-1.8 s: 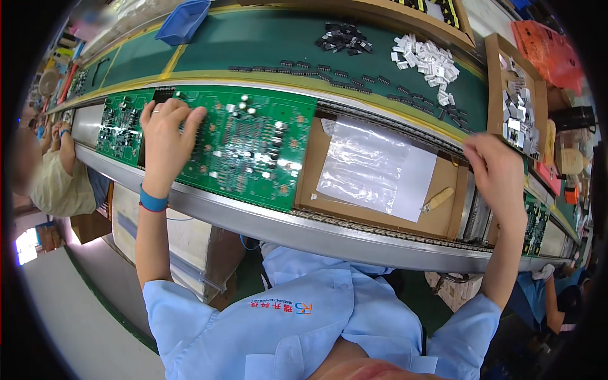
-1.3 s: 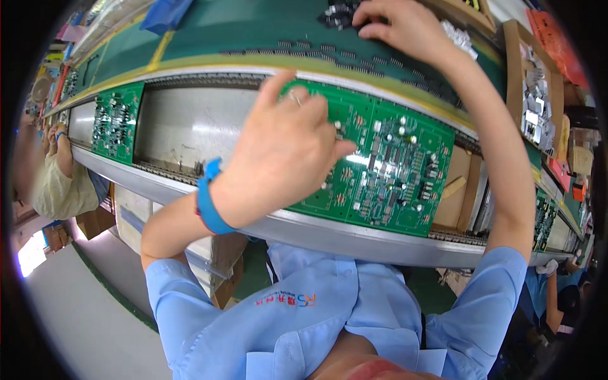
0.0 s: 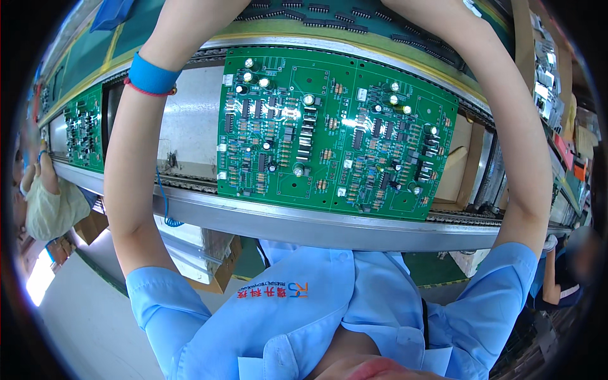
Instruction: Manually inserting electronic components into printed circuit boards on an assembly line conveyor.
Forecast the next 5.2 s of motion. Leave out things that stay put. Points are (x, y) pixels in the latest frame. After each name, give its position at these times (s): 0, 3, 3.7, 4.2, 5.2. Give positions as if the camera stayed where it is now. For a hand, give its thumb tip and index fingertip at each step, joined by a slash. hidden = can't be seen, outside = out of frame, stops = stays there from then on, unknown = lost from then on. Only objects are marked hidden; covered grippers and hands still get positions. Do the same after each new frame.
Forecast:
left hand: outside (212, 67)/(213, 62) outside outside (321, 74)/(320, 43)

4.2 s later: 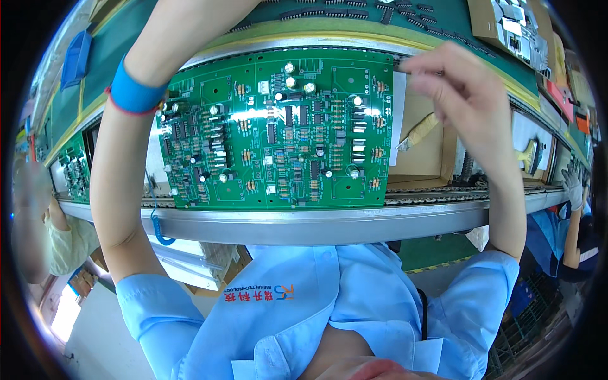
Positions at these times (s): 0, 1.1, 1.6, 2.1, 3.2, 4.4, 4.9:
white plastic connector: hidden (225, 59) (262, 91) (259, 103) (254, 92) stops
white plastic connector: hidden hidden hidden hidden (247, 186) (254, 171) (255, 167)
white plastic connector: hidden hidden hidden hidden (452, 14) (406, 149) (405, 151)
left hand: outside (215, 81)/(215, 50) (249, 105)/(253, 84) (235, 105)/(247, 86) (250, 197)/(238, 176) (247, 174)/(243, 158) (254, 176)/(258, 159)
right hand: (420, 76)/(411, 63) (404, 110)/(395, 86) unknown

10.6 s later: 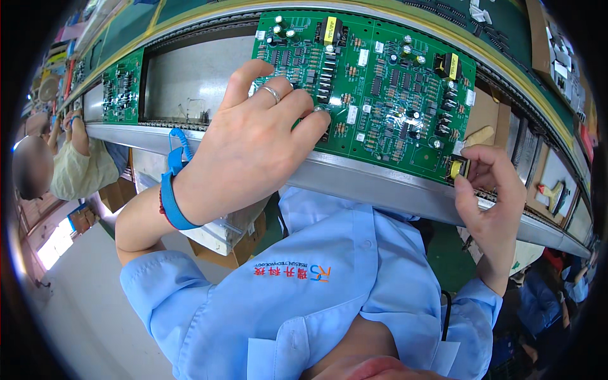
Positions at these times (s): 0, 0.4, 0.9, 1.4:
yellow and black transformer: (457, 168) (447, 168) (427, 161) (429, 161)
left hand: (293, 144)/(318, 120) (288, 143)/(316, 117) (290, 140)/(316, 110) (317, 40)/(339, 11)
right hand: (459, 180)/(467, 155) (442, 178)/(457, 159) (422, 171)/(436, 149) (548, 88)/(555, 76)

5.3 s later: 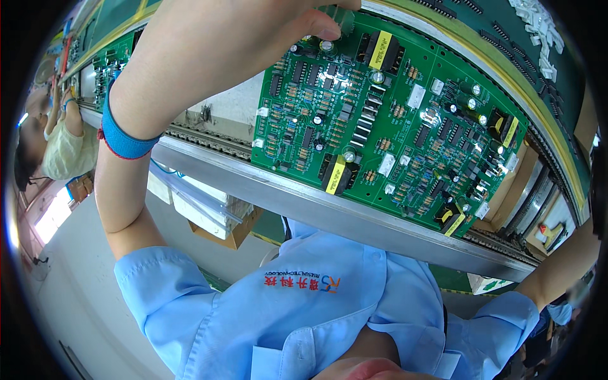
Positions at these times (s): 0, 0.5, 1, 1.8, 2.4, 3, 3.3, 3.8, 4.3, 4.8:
green printed circuit board: (407, 130) (407, 130) (407, 130) (407, 130) (506, 180) (511, 192) stops
finned aluminium heat sink: (337, 19) (516, 115) stops
finned aluminium heat sink: hidden (513, 95) (492, 93) (489, 93) (489, 93) hidden hidden hidden hidden hidden
black IC chip: hidden hidden hidden hidden (500, 32) (497, 20) (495, 14) (496, 15) (573, 151) (504, 254)
left hand: (364, 33)/(381, 6) (299, 26)/outside (224, 25)/outside (247, 82)/(243, 78) (399, 153)/(372, 126) (357, 123)/(362, 88) (326, 114)/(330, 83) (290, 129)/(303, 100) (286, 162)/(307, 137) (281, 157)/(298, 144)

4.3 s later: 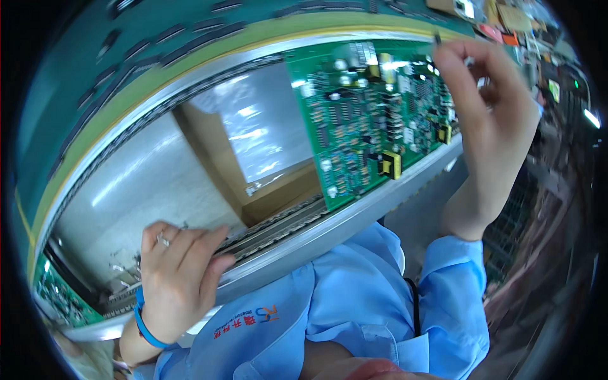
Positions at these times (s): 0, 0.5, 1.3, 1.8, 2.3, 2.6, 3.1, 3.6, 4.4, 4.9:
black IC chip: (437, 40) (438, 145) (424, 150) (426, 146) (424, 145) (425, 144) (431, 144) (426, 146) (421, 144) hidden
left hand: (225, 258)/(219, 231) (218, 256)/(218, 236) (200, 247)/(203, 230) (200, 248)/(203, 228) (200, 250)/(200, 230) (198, 252)/(200, 231) (198, 253)/(200, 233) (202, 250)/(204, 228) (205, 248)/(205, 228) (203, 257)/(207, 236)
right hand: (436, 57)/(442, 54) (431, 152)/(437, 152) (428, 148)/(433, 145) (431, 148)/(435, 142) (431, 145)/(435, 141) (433, 147)/(436, 142) (436, 144)/(438, 140) (432, 147)/(436, 144) (424, 148)/(428, 143) (437, 141)/(437, 135)

